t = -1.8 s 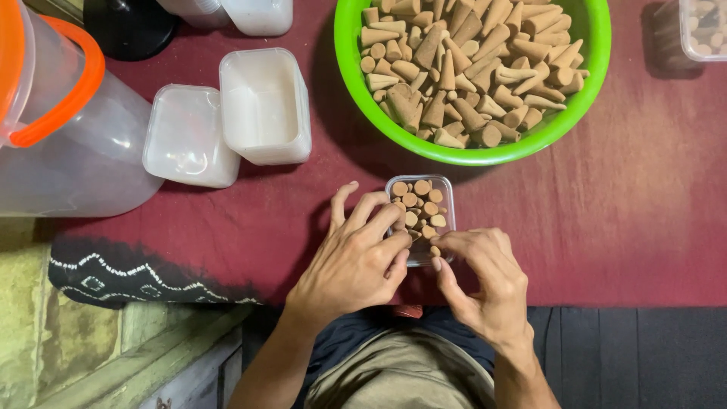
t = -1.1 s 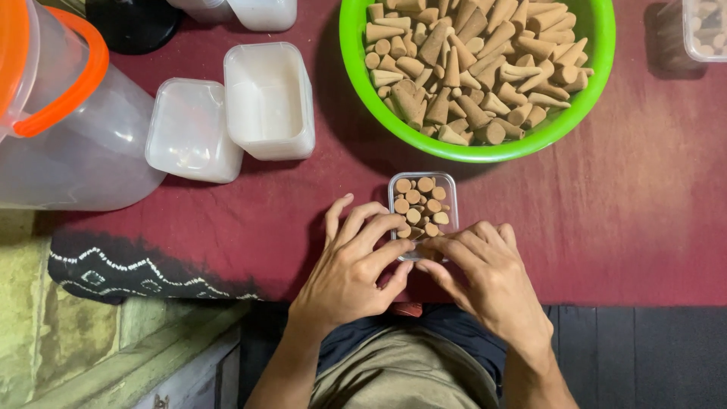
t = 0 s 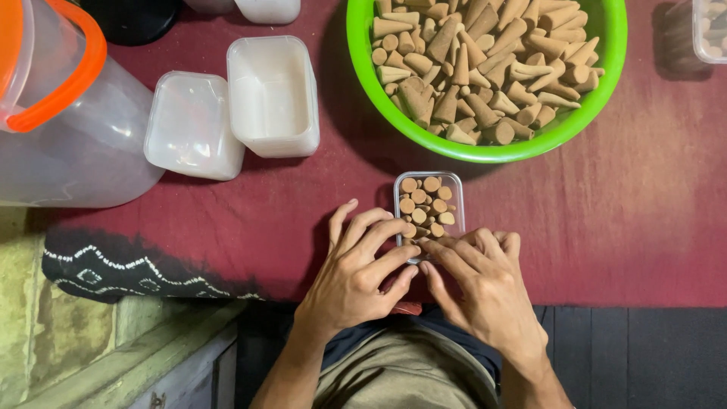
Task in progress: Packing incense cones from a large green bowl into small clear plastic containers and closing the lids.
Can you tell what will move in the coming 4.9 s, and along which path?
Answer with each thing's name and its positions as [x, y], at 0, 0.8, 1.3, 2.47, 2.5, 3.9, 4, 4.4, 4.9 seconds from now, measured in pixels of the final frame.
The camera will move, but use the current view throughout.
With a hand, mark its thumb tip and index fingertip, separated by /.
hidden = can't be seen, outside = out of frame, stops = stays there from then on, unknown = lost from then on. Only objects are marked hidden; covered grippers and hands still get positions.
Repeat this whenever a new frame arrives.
tan incense cone: hidden hidden hidden hidden hidden hidden hidden [459, 37] outside
left hand: [414, 264]/[413, 252] [416, 263]/[418, 252] [413, 261]/[419, 251] [412, 261]/[418, 251] [412, 263]/[420, 250] [442, 50]/[445, 42] [440, 50]/[437, 39] [466, 50]/[462, 31] outside
right hand: [422, 267]/[422, 240] [429, 269]/[432, 249] [424, 273]/[445, 249] [430, 273]/[437, 251] [431, 274]/[439, 250] [476, 86]/[482, 64] [475, 86]/[478, 71] [499, 38]/[499, 25] [483, 12]/outside

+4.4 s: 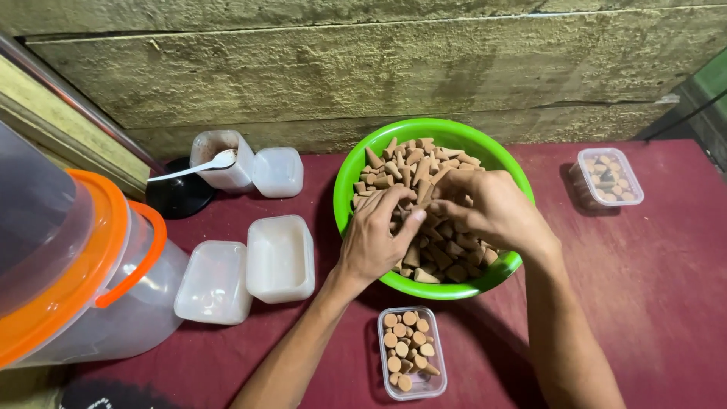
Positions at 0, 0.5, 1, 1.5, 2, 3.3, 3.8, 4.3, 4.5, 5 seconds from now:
tan incense cone: [413, 208] [362, 179] [368, 182] [368, 186] [369, 188] [421, 230] [407, 368] [395, 387] [394, 386] [403, 381]
pale tan incense cone: hidden hidden hidden hidden hidden hidden [448, 362] [450, 377] [461, 382] [469, 376]
left hand: [419, 216]/[415, 204] [364, 186]/[361, 176] [366, 189]/[363, 177] [369, 193]/[364, 178] [370, 196]/[365, 180] [418, 236]/[421, 227] [405, 374]/[408, 362] [389, 395]/[401, 382] [393, 394]/[395, 380] [411, 387]/[405, 380]
right hand: [439, 209]/[439, 200] [427, 192]/[415, 165] [423, 198]/[402, 179] [426, 201]/[403, 188] [419, 196]/[404, 188] [458, 252]/[453, 236] [450, 370]/[451, 354] [457, 387]/[455, 365] [468, 388]/[463, 368] [478, 384]/[472, 368]

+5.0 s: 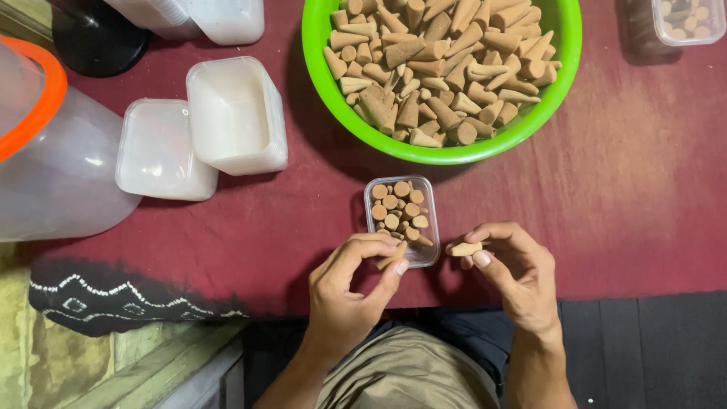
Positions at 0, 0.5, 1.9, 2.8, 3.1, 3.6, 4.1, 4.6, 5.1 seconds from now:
tan incense cone: [392, 254] [411, 248] [415, 246] [416, 248] [414, 247] hidden hidden hidden hidden
pale tan incense cone: [466, 249] [450, 247] [449, 247] [433, 245] [432, 245] [430, 248] [422, 251] [423, 250] hidden
left hand: [401, 260]/[394, 253] [418, 252]/[419, 248] [420, 247]/[416, 247] [420, 243]/[414, 245] [417, 243]/[410, 245] [416, 248]/[412, 247] [411, 250]/[410, 246] [374, 245]/[385, 237] [392, 257]/[400, 235]
right hand: [475, 256]/[470, 241] [456, 260]/[464, 238] [450, 255]/[449, 238] [436, 251]/[434, 237] [434, 251]/[432, 235] [432, 256]/[432, 240] [429, 260]/[427, 245] [430, 273]/[425, 251] [423, 274]/[415, 247]

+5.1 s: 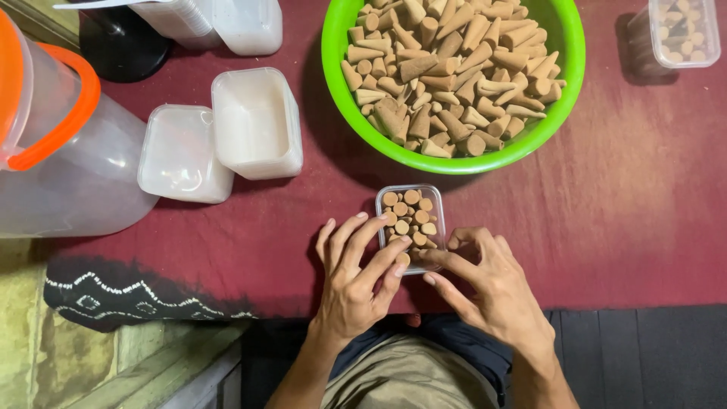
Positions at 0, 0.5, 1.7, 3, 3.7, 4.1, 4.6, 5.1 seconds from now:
left hand: [400, 262]/[408, 241] [404, 286]/[397, 227] [412, 273]/[406, 222] [407, 270]/[409, 245] [409, 268]/[405, 252] [406, 265]/[402, 223] [405, 260]/[402, 225] [405, 274]/[400, 261]
right hand: [429, 280]/[421, 253] [434, 275]/[436, 240] [417, 270]/[419, 224] [424, 260]/[416, 237] [422, 263]/[420, 245] [422, 256]/[419, 220] [427, 258]/[425, 243] [424, 273]/[424, 266]

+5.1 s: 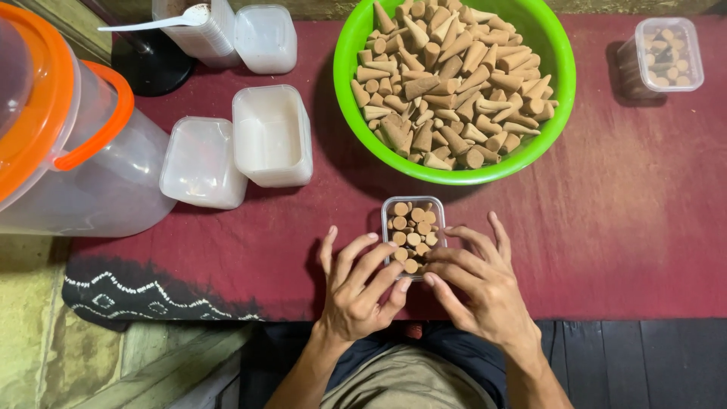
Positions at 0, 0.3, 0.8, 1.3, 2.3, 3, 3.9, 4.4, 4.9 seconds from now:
left hand: [407, 277]/[402, 266] [414, 276]/[407, 255] [420, 281]/[405, 243] [428, 283]/[395, 230] [408, 267]/[405, 240] [417, 273]/[403, 249] [410, 268]/[400, 249] [411, 268]/[395, 243] [416, 280]/[392, 245]
right hand: [425, 277]/[425, 271] [424, 279]/[420, 266] [421, 274]/[413, 247] [427, 274]/[417, 245] [423, 272]/[420, 235] [423, 269]/[417, 247] [420, 272]/[417, 247] [414, 272]/[414, 237] [420, 283]/[413, 242]

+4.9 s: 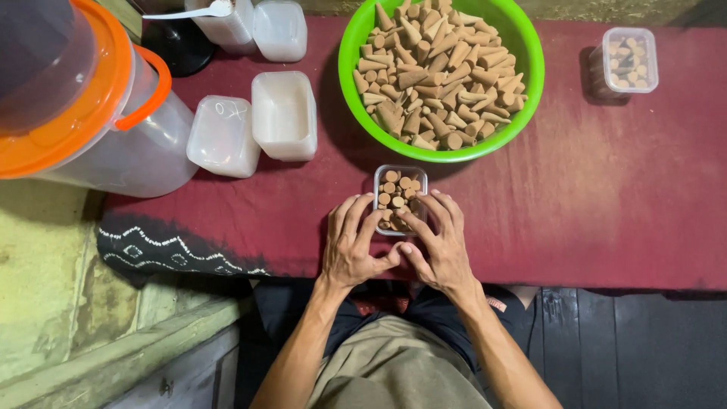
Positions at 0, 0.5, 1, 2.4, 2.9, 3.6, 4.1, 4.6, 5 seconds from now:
left hand: [400, 243]/[382, 213] [405, 246]/[382, 215] [401, 233]/[381, 214] [396, 248]/[382, 213] [396, 237]/[391, 211] [400, 235]/[396, 205] [395, 235]/[398, 210] [384, 242]/[394, 213] [385, 239]/[387, 215]
right hand: [403, 246]/[400, 212] [393, 256]/[391, 217] [390, 256]/[392, 213] [378, 251]/[386, 210] [386, 247]/[396, 201] [391, 235]/[401, 192] [393, 236]/[400, 195] [389, 238]/[396, 198] [392, 237]/[395, 200]

